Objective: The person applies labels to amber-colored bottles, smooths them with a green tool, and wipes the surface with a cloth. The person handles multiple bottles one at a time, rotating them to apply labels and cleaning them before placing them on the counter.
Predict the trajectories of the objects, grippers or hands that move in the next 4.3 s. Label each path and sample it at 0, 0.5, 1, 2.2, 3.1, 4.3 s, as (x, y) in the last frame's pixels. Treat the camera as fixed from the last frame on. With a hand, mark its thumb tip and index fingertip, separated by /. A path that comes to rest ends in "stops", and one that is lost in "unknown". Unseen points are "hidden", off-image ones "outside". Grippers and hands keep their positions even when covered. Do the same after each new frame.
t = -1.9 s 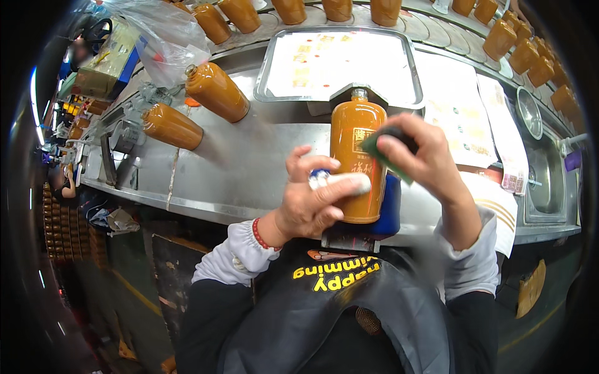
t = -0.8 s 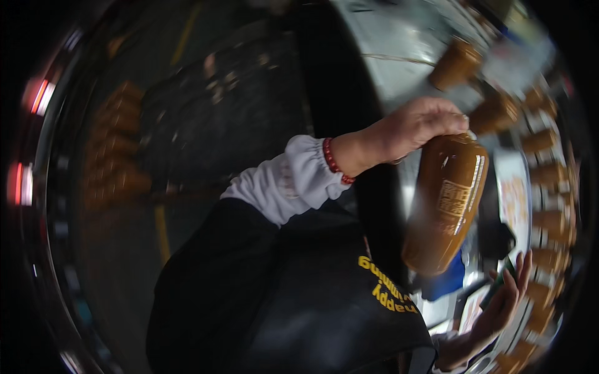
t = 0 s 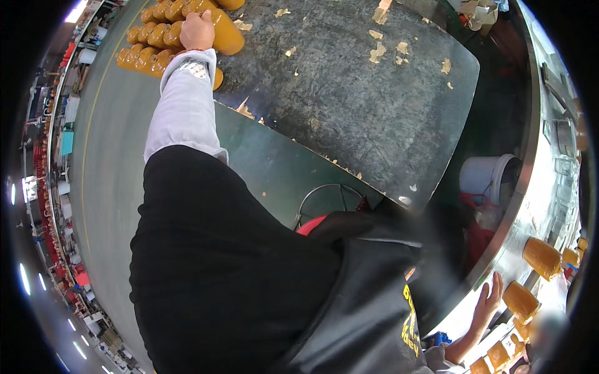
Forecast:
amber bottle with large embossed characters: (520, 301) (520, 301) (520, 304) (519, 325) (445, 362) outside
small white cloth: hidden hidden hidden (536, 321) hidden outside
left hand: (210, 10)/(198, 18) (205, 22)/(199, 22) outside (514, 331)/(541, 313) (461, 369)/(454, 361) outside
right hand: (489, 284)/(496, 272) (484, 297)/(492, 285) (532, 322)/(538, 320) (525, 334)/(526, 336) outside/(452, 373) outside

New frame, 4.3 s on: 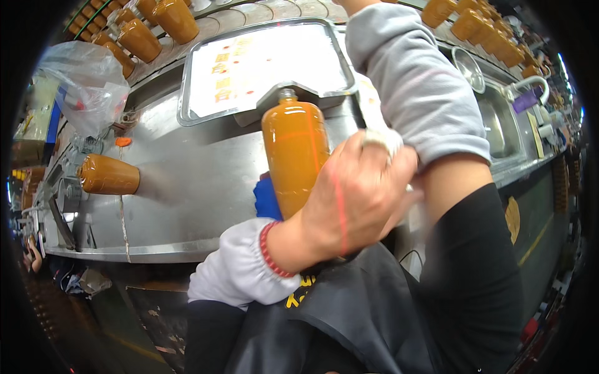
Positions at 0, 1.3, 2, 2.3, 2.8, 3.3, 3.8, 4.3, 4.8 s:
amber bottle with large embossed characters: (296, 154) (304, 168) (299, 164) stops
small white cloth: (382, 142) (258, 181) (260, 181) (257, 172) (251, 155) (252, 156) (251, 155) (248, 162) (249, 163)
label with large gold characters: hidden (389, 67) (310, 152) (309, 150) (304, 151) (307, 151) (306, 150) (305, 159) (308, 47)
left hand: (403, 188)/(404, 154) (323, 233)/(272, 163) (317, 224)/(266, 160) (295, 176)/(260, 127) (291, 166)/(265, 124) (298, 169)/(266, 124) (301, 170)/(268, 124) (277, 165)/(265, 125) (284, 171)/(268, 129)
right hand: outside (394, 56)/(396, 54) (318, 129)/(326, 116) (305, 125)/(316, 114) (302, 127)/(314, 114) (300, 126)/(314, 114) (301, 124)/(315, 114) (304, 127)/(314, 118) (303, 37)/(307, 35)

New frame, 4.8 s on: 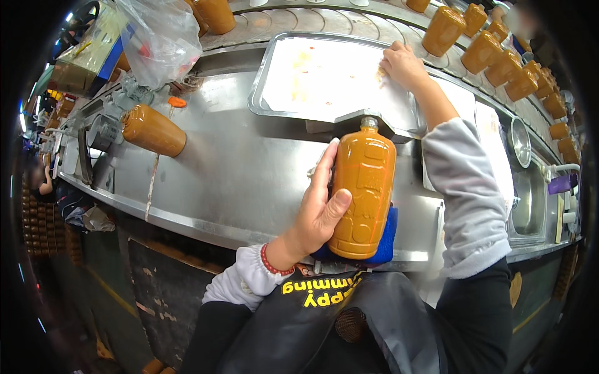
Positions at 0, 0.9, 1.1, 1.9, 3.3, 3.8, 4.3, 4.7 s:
small white cloth: (313, 173) (309, 172) (311, 170) (312, 170) (313, 170) (314, 169) (313, 170) (325, 163)
label with large gold characters: (384, 72) (370, 184) (369, 182) stops
left hand: (348, 194)/(337, 145) (349, 190)/(335, 144) (365, 198)/(338, 142) (356, 190)/(338, 141) (362, 196)/(336, 140) (362, 195)/(337, 140) (363, 195)/(336, 141) (355, 175)/(337, 136)
right hand: (382, 61)/(386, 59) (376, 154)/(390, 149) (373, 158)/(389, 153) (374, 153)/(387, 147) (370, 154)/(387, 149) unknown

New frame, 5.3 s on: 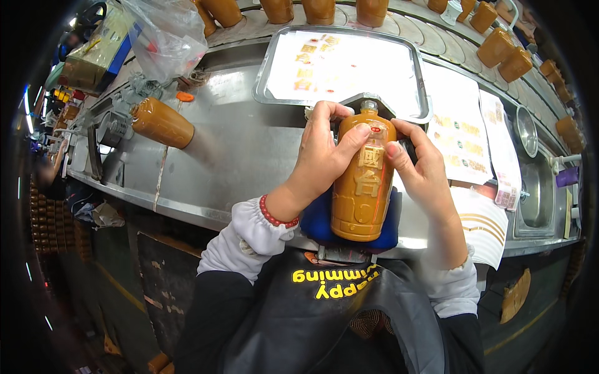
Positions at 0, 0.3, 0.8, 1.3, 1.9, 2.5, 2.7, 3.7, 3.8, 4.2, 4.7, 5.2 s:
green squeegee: (406, 150) (405, 141) (406, 141) (404, 137) (405, 138) (403, 138) (403, 138) (391, 118) (391, 115) (360, 230) (404, 170) (372, 185)
small white cloth: (310, 113) (311, 112) (331, 111) (330, 105) (321, 100) (320, 101) (321, 102) (358, 148) (357, 147) (322, 126) (346, 112) (346, 134)
left hand: (361, 129)/(345, 115) (362, 128)/(346, 116) (354, 142)/(348, 118) (351, 122)/(352, 110) (373, 128)/(358, 114) (370, 122)/(359, 115) (367, 121)/(358, 114) (366, 187)/(368, 165) (367, 185)/(369, 164) (342, 147)/(339, 130) (361, 152)/(360, 114) (349, 172)/(358, 127)
right hand: (384, 146)/(393, 125) (386, 135)/(392, 123) (391, 135)/(392, 125) (392, 132)/(392, 120) (392, 132)/(389, 123) (384, 132)/(389, 123) (383, 133)/(389, 121) (377, 107)/(375, 96) (381, 102)/(380, 92) (365, 221)/(360, 206) (408, 154)/(403, 152) (380, 194)/(377, 185)

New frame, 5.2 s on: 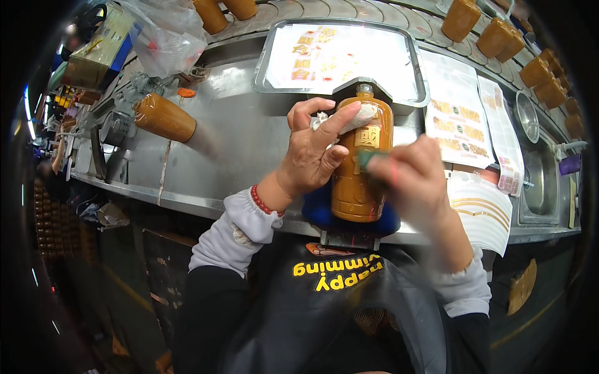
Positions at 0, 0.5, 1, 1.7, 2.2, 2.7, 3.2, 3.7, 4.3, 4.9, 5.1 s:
green squeegee: (373, 166) (397, 176) (409, 162) (375, 184) hidden hidden hidden hidden hidden hidden hidden
small white cloth: (344, 117) (355, 138) (357, 183) (326, 155) (370, 159) (367, 170) (371, 161) (368, 117) (382, 75) hidden hidden
strip label with green round emblem: hidden hidden hidden hidden hidden (459, 87) (467, 85) (458, 148) (438, 137) (371, 193) (370, 193)
left hand: (348, 154)/(356, 110) (359, 181)/(375, 137) (358, 238)/(374, 191) (354, 230)/(342, 151) (374, 212)/(383, 173) (370, 219)/(382, 184) (374, 208)/(388, 175) (372, 156)/(392, 127) (411, 134)/(423, 92) (346, 183)/(334, 186) (347, 190)/(332, 188)
right hand: (381, 177)/(377, 166) (398, 160)/(397, 157) (405, 152)/(410, 146) (381, 200)/(379, 190) (482, 126)/(475, 114) (474, 82)/(479, 78) (479, 76)/(487, 77) (484, 130)/(496, 132) (463, 129)/(486, 128) (413, 189)/(426, 193) (414, 186)/(426, 192)

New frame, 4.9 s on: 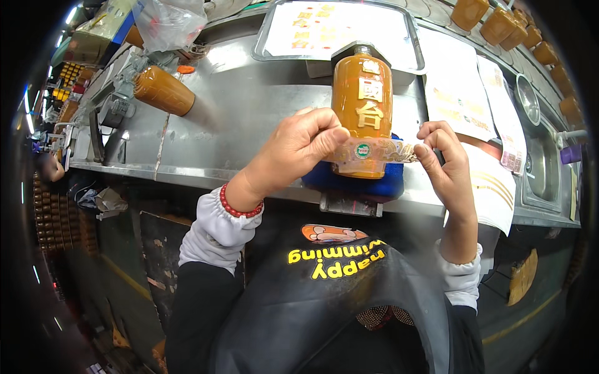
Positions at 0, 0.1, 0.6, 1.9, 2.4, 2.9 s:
green squeegee: hidden hidden hidden (405, 156) (407, 156) (405, 176)
left hand: (345, 138)/(332, 144) (346, 146)/(330, 146) (344, 141)/(328, 144) (351, 160)/(323, 114) stops
right hand: (414, 148)/(428, 155) (415, 146)/(428, 154) (409, 146)/(422, 154) (380, 162)/(396, 151) (387, 154)/(401, 138) (400, 167)/(404, 156)

